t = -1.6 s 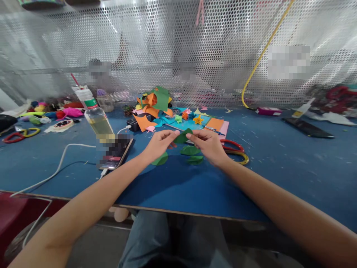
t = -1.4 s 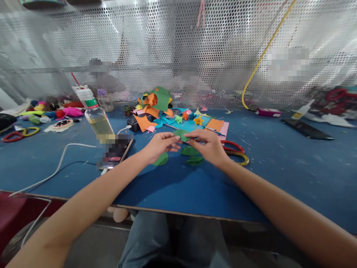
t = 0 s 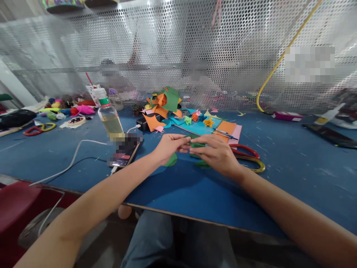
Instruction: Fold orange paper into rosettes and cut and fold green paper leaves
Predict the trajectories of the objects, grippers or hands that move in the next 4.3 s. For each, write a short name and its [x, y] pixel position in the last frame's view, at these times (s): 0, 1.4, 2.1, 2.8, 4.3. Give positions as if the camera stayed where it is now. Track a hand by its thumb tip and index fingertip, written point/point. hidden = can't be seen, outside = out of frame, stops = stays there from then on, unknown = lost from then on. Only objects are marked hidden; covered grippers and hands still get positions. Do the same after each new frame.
green paper circle: [195, 144] [194, 136] [195, 139] [181, 152] [174, 164]
left hand: [193, 138]/[192, 141] [188, 132]/[186, 135] [192, 136]/[190, 136] [180, 146]/[180, 144] [167, 167]/[174, 174]
right hand: [194, 152]/[189, 153] [197, 143]/[194, 129] [200, 142]/[194, 137] [186, 160]/[185, 159] [182, 168]/[184, 172]

